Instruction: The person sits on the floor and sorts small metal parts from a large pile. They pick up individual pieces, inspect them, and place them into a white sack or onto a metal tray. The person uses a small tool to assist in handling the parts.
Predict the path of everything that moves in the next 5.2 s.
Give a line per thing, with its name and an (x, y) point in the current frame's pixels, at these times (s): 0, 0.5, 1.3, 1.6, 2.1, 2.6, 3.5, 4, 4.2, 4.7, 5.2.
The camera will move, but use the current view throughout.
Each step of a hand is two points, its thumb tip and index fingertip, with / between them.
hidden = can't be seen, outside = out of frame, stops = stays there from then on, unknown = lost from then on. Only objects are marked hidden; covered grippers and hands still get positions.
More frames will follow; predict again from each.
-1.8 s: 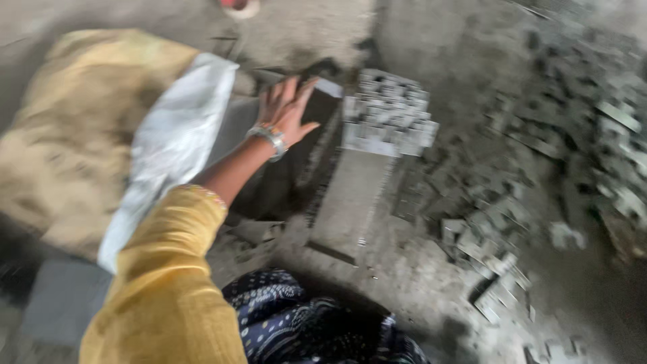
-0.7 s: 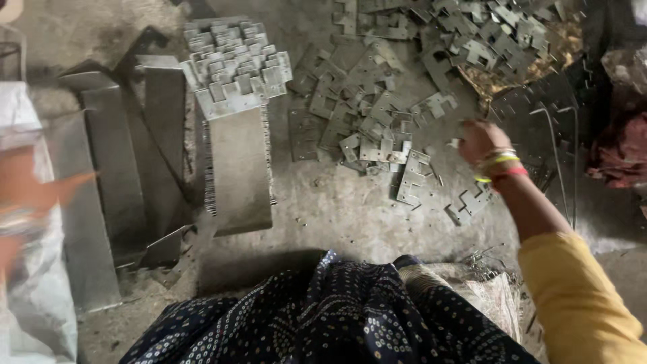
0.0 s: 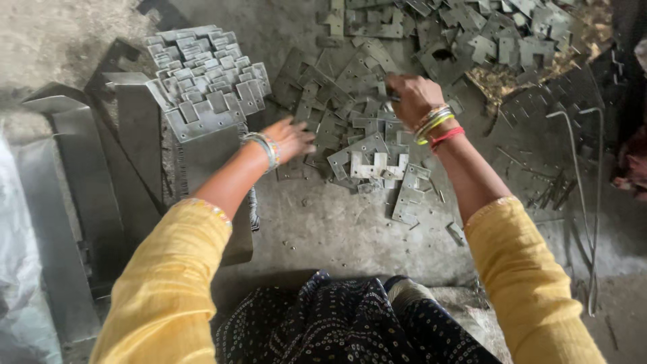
small bundle of notched metal plates: hidden (281, 100) (337, 172) (314, 173) (313, 160) (328, 170) (377, 183) (365, 163) (328, 142) (365, 182) (360, 183)
dark notched metal plate: hidden hidden hidden hidden hidden hidden (408, 147) (448, 179) (453, 181) hidden hidden
notched metal plate: hidden hidden hidden hidden hidden hidden hidden (378, 162) (341, 150) (327, 147) (327, 147)
shiny notched metal plate: (379, 166) (379, 166) (379, 166) (379, 166) (379, 166) (379, 166) (379, 166) (379, 166) (379, 166) (379, 166) (391, 177)
notched metal plate: (411, 194) (411, 194) (411, 194) (411, 194) (411, 194) (411, 194) (411, 194) (411, 194) (411, 194) (411, 194) (440, 195)
left hand: (296, 149)/(309, 147) (287, 119)/(287, 107) (330, 162)/(329, 154) (322, 172)/(310, 157) (320, 160)/(296, 143) (330, 163)/(325, 147) (372, 174)/(363, 162) (365, 161)/(356, 153) (327, 138)/(317, 133) (355, 155)/(363, 161) (354, 159)/(358, 166)
right hand: (396, 98)/(389, 87) (348, 62)/(332, 48) (394, 145)/(392, 124) (367, 122)/(369, 114) (385, 132)/(383, 113) (413, 145)/(414, 124) (420, 168)/(424, 158) (456, 189)/(463, 181) (459, 187)/(467, 182) (424, 193)/(453, 180) (433, 195)/(438, 180)

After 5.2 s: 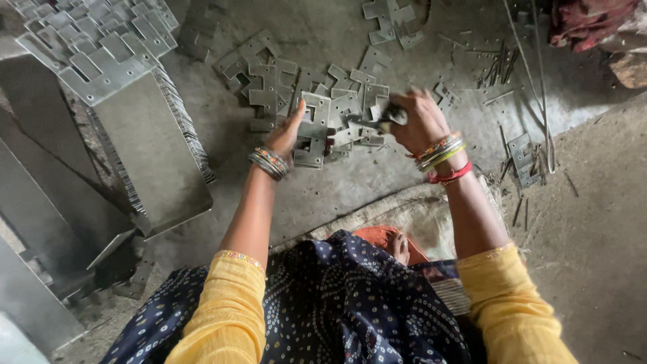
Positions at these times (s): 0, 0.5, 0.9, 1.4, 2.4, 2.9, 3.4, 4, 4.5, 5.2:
small bundle of notched metal plates: (311, 131) (297, 127) (302, 127) (286, 126) (283, 127) (283, 130) (294, 137) (301, 135) (297, 130) (300, 130)
notched metal plate: hidden hidden hidden hidden hidden hidden hidden hidden (354, 81) (334, 101)
left hand: (298, 105)/(307, 112) (274, 100)/(287, 104) (269, 101)/(285, 107) (269, 116)/(270, 99) (242, 102)/(279, 103) (254, 107)/(279, 108) (265, 110)/(306, 121) (272, 112)/(280, 105) (255, 106)/(291, 104) (261, 106)/(289, 102)
right hand: (388, 127)/(391, 110) (369, 132)/(359, 119) (356, 121)/(343, 97) (350, 114)/(352, 100) (333, 130)/(355, 109) (337, 128)/(348, 107) (374, 113)/(403, 99) (347, 102)/(372, 82) (374, 96)/(386, 77) (364, 114)/(359, 98)

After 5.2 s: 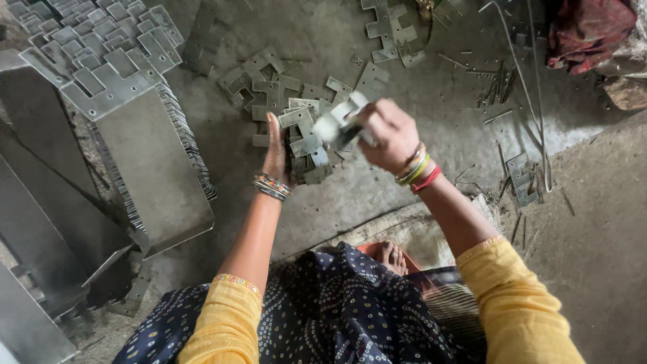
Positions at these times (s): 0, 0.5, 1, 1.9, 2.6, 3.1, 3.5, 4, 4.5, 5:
small bundle of notched metal plates: (305, 144) (292, 152) (306, 156) (292, 158) (271, 152) (274, 159) (275, 151) (262, 160) (275, 153) (285, 162)
notched metal plate: hidden hidden hidden hidden hidden (257, 41) (257, 41) (244, 54) (342, 108) (354, 112)
left hand: (267, 119)/(296, 115) (262, 131)/(287, 125) (285, 142)/(295, 136) (286, 154)/(295, 153) (237, 146)/(258, 135) (249, 155)/(266, 147) (240, 149)/(246, 141) (213, 155)/(248, 136) (232, 154)/(230, 143) (264, 148)/(279, 144)
right hand: (371, 132)/(367, 116) (398, 98)/(382, 92) (345, 127)/(326, 113) (371, 143)/(372, 128) (370, 120)/(360, 109) (285, 115)/(273, 86) (336, 169)/(320, 149) (271, 76)/(241, 47) (358, 125)/(342, 96) (355, 138)/(340, 118)

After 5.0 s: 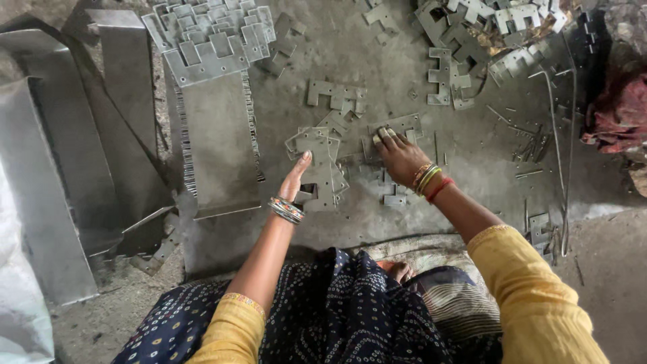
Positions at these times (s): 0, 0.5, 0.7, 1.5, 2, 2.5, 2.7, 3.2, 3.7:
small bundle of notched metal plates: (317, 169) (322, 172) (327, 169) (323, 157) (310, 153) (312, 154) (310, 157) (307, 158) (304, 165)
notched metal plate: (396, 131) (345, 149) hidden hidden hidden hidden hidden hidden hidden
notched metal plate: hidden hidden hidden (370, 116) (370, 116) (361, 105) (368, 102) hidden hidden
left hand: (303, 152)/(313, 152) (298, 151)/(303, 144) (303, 152)/(308, 141) (314, 152)/(322, 147) (307, 153)/(311, 150) (308, 149)/(311, 143) (305, 149)/(311, 142) (282, 146)/(314, 145) (276, 148)/(307, 143)
right hand: (389, 157)/(378, 137) (380, 147)/(369, 130) (404, 137)/(392, 112) (347, 163)/(351, 137) (336, 172)/(336, 152) (364, 129)/(375, 108) (374, 120)/(381, 109) (349, 104)/(342, 83) (342, 108)/(338, 92)

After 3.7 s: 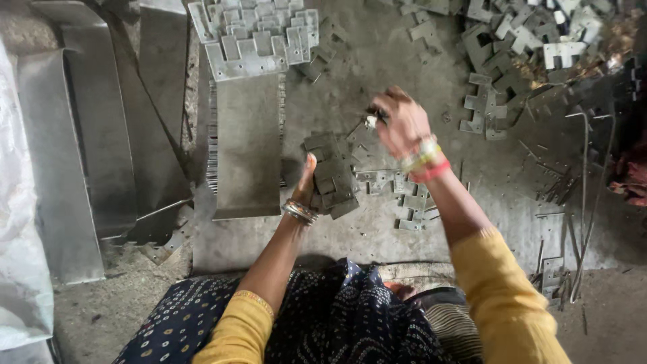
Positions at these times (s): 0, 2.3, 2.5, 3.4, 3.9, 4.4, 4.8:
small bundle of notched metal plates: (331, 176) (256, 136) (254, 133) (256, 113) (254, 81) (253, 78) (246, 82)
large stack of notched metal plates: (255, 35) (255, 35) (255, 35) (255, 35) (259, 8) (243, 29) (234, 44)
left hand: (307, 155)/(336, 155) (219, 136)/(211, 92) (252, 165)/(222, 101) (246, 136)/(227, 84) (255, 115)/(223, 57) (258, 112)/(202, 43) (253, 104)/(171, 13)
right hand: (378, 127)/(377, 112) (262, 156)/(290, 99) (266, 159)/(288, 101) (314, 82)/(339, 37) (298, 14)/outside (296, 39)/(294, 12) (296, 100)/(279, 17)

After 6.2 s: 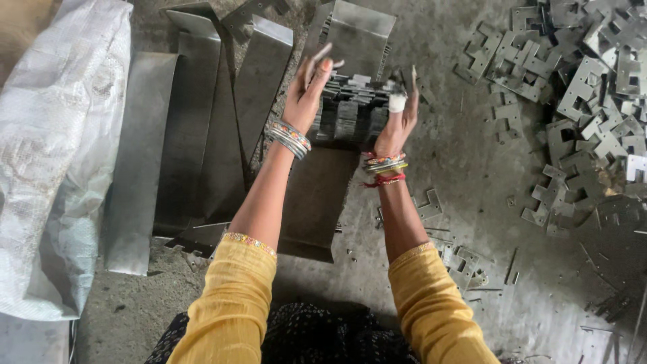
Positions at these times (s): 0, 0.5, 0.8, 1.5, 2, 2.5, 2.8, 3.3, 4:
small bundle of notched metal plates: (346, 123) (330, 127) (333, 131) (332, 134) (330, 136) (328, 130) stops
large stack of notched metal plates: (359, 91) (342, 93) (344, 96) (340, 104) (336, 108) (334, 104) (333, 104) (331, 99) (331, 97)
small metal pin tool: hidden hidden hidden hidden hidden (322, 226) (287, 113) (300, 106) (296, 110)
left hand: (319, 65)/(325, 51) (287, 52)/(320, 51) (272, 54)/(318, 40) (318, 67)/(330, 64) (329, 91)/(309, 68) (336, 266)/(319, 234) (314, 112)/(294, 123) (310, 104)/(305, 100) (309, 106)/(306, 106)
right hand: (390, 95)/(409, 69) (383, 103)/(396, 78) (368, 117)/(401, 82) (343, 163)/(379, 83) (339, 165)/(355, 91) (337, 158)/(353, 91) (342, 158)/(353, 93) (340, 156)/(352, 85) (338, 156)/(354, 84)

